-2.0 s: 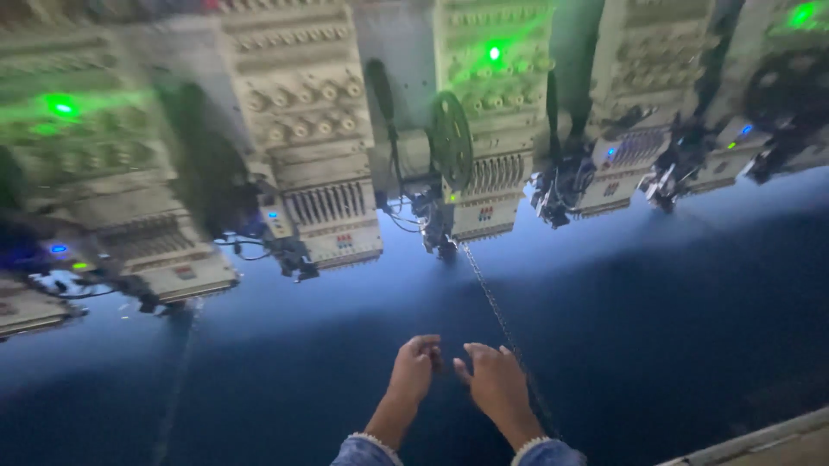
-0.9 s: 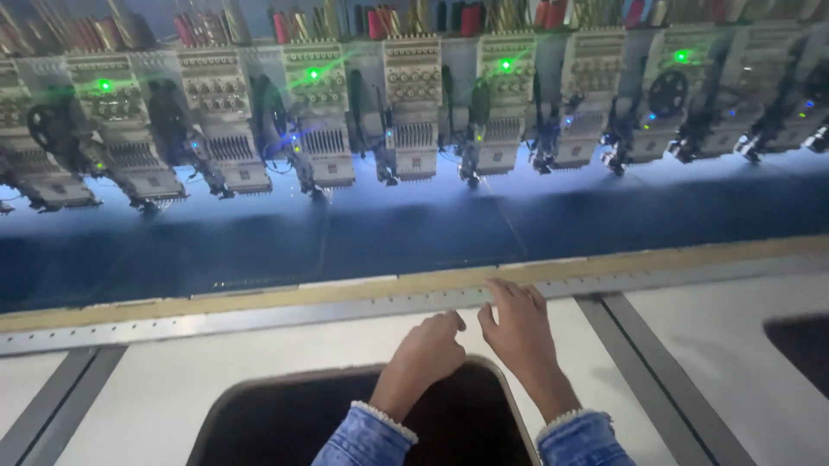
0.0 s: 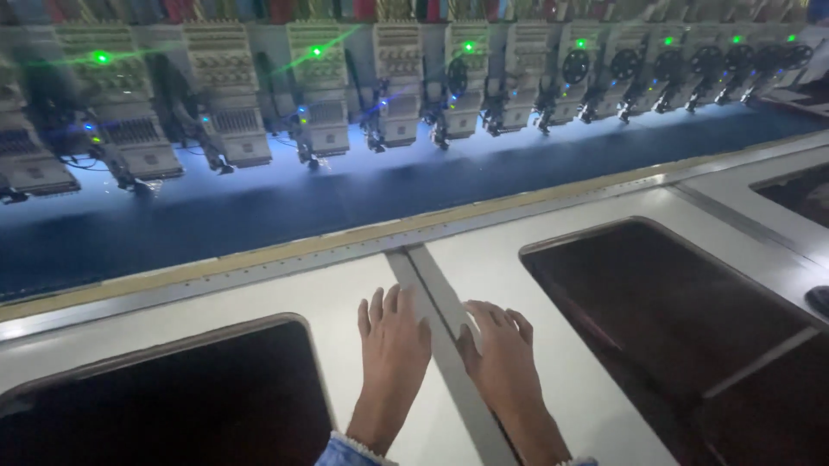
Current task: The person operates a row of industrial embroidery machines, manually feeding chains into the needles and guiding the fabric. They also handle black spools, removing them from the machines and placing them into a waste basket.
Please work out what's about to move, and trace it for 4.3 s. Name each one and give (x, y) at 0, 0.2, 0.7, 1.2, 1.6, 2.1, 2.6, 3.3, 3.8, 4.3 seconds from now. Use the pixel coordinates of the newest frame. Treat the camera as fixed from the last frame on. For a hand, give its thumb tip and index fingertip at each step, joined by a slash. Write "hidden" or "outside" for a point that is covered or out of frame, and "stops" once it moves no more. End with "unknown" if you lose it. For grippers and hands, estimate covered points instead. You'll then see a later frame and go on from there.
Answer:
black plastic spool: (820, 302) (820, 302) (820, 302) (820, 302) (820, 302) (820, 302) (820, 302) (820, 302) (820, 302) outside
left hand: (420, 325)/(408, 291) (426, 333)/(420, 299) (439, 328)/(428, 297) (481, 328)/(469, 297) (507, 384)/(491, 343) (624, 427)/(600, 378) (752, 409)/(714, 365) (744, 421)/(702, 398) outside outside
right hand: (466, 336)/(464, 310) (466, 340)/(464, 319) (471, 344)/(471, 319) (502, 344)/(500, 322) (537, 407)/(536, 374) (664, 441)/(659, 404) (801, 416)/(780, 387) (797, 415)/(776, 398) outside/(751, 448) outside/(753, 440)

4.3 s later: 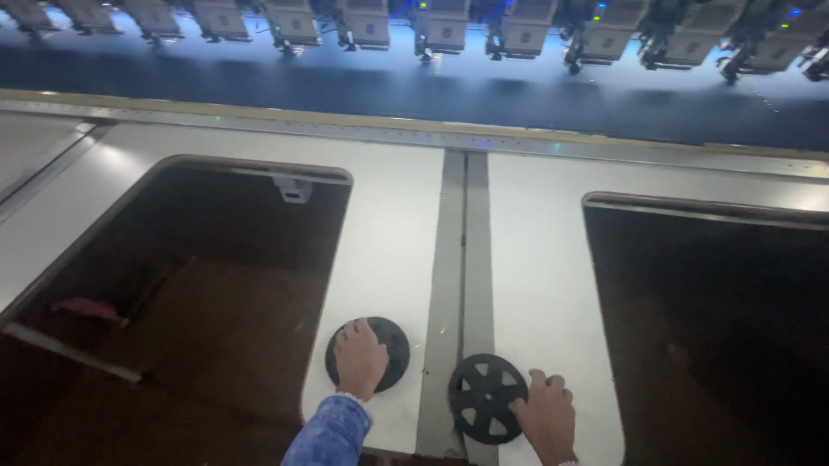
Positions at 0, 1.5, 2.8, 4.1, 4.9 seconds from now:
black plastic spool: (368, 353) (303, 329) (292, 97) (193, 17) outside
left hand: (382, 347)/(363, 324) (334, 332)/(333, 319) (329, 138)/(335, 135) (246, 63)/(253, 66) (256, 45)/(273, 53)
right hand: (512, 400)/(529, 374) (360, 342)/(389, 342) (351, 147)/(375, 140) (294, 89)/(298, 96) (314, 77)/(319, 77)

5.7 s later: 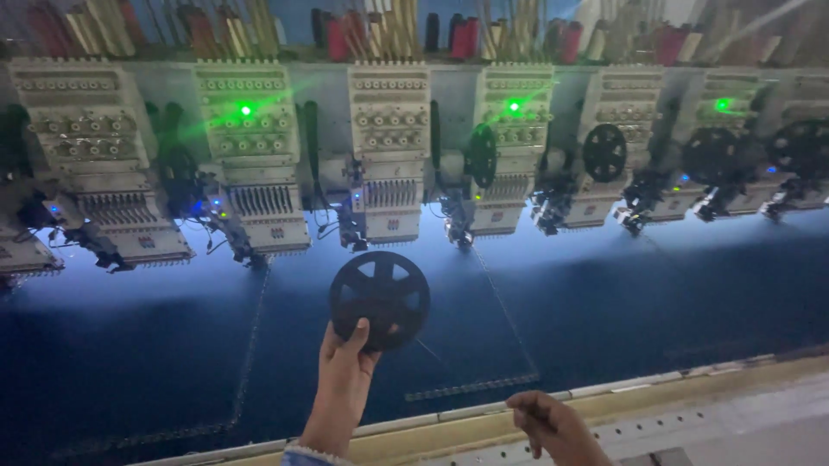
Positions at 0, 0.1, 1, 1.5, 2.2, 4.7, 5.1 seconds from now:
black plastic spool: (380, 300) (361, 283) (349, 246) (345, 240) (283, 263) (202, 248) (287, 238)
thin shiny sequin strip: (431, 352) (414, 334) (341, 306) (344, 321) (360, 282) (334, 309) (320, 333)
left hand: (368, 316)/(353, 289) (351, 302)/(337, 277) (325, 253)/(328, 234) (311, 250)/(322, 233) (235, 248)/(256, 240) (150, 248)/(154, 232) (231, 237)/(247, 219)
right hand: (522, 414)/(510, 407) (515, 402)/(504, 395) (382, 306)/(388, 290) (342, 320)/(338, 318) (407, 284)/(402, 289) (539, 260)/(530, 265) (359, 269)/(345, 281)

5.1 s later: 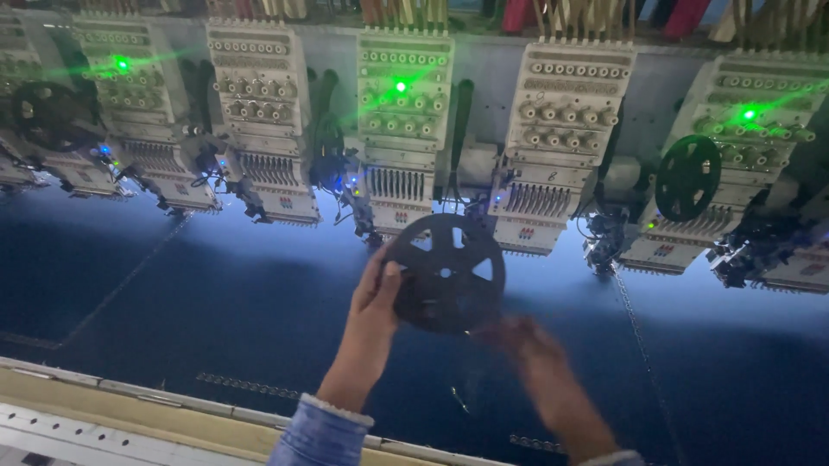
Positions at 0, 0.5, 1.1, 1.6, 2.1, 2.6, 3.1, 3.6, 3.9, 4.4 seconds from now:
black plastic spool: (446, 273) (418, 275) (350, 258) (392, 278) (432, 300) (516, 354) outside hidden hidden hidden
thin shiny sequin strip: (460, 392) (552, 396) (626, 408) (566, 400) (559, 343) (570, 455) outside hidden hidden hidden
left hand: (389, 266)/(402, 237) (365, 267)/(379, 239) (298, 261)/(309, 235) (341, 274)/(354, 251) (381, 288)/(401, 266) (470, 317)/(500, 299) outside unknown
right hand: (511, 316)/(487, 320) (609, 320)/(602, 329) (717, 331)/(721, 328) (642, 315)/(629, 318) (613, 329)/(599, 322) (598, 392)/(584, 379) outside unknown

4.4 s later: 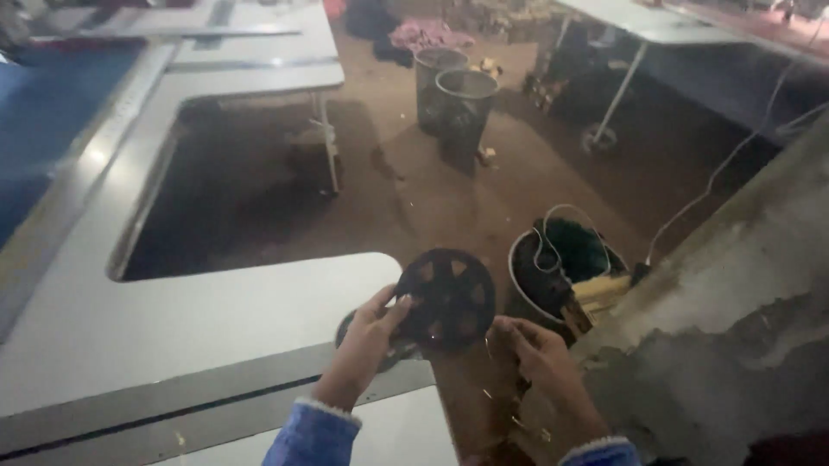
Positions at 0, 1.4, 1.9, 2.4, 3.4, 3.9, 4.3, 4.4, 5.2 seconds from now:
black plastic spool: (444, 300) (568, 179) (580, 212) hidden hidden hidden hidden hidden hidden
thin shiny sequin strip: (499, 395) (560, 224) (566, 206) (536, 156) (461, 19) outside outside stops
left hand: (410, 297)/(417, 285) (553, 167)/(558, 169) (577, 202)/(577, 206) (561, 144)/(572, 156) outside outside outside outside outside
right hand: (500, 322)/(489, 326) (566, 202)/(562, 208) (584, 192)/(575, 200) (587, 124)/(574, 130) (456, 19)/(451, 24) (429, 3)/(426, 10) outside outside outside

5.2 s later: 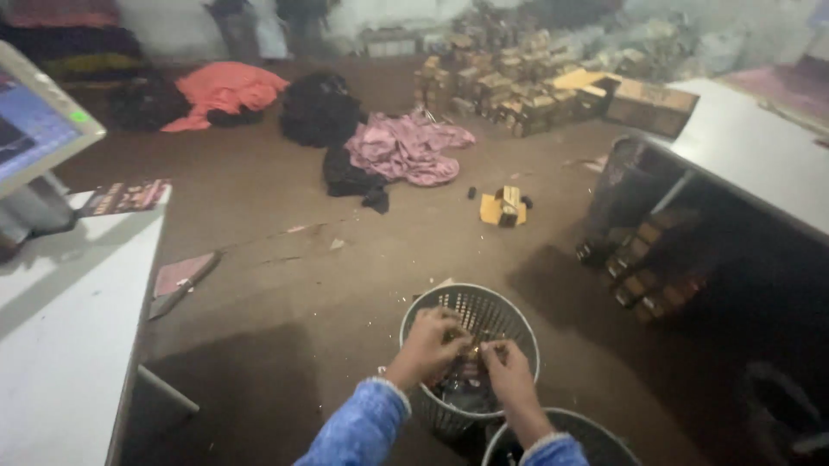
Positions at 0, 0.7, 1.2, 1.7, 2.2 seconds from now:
thin shiny sequin strip: (474, 349) (458, 335) hidden hidden hidden
left hand: (469, 344)/(469, 344) (454, 301)/(458, 289) (386, 312)/(387, 301) (254, 432)/(248, 421) outside
right hand: (485, 349)/(484, 357) (495, 317)/(509, 315) (433, 312)/(435, 306) (260, 418)/(260, 415) outside

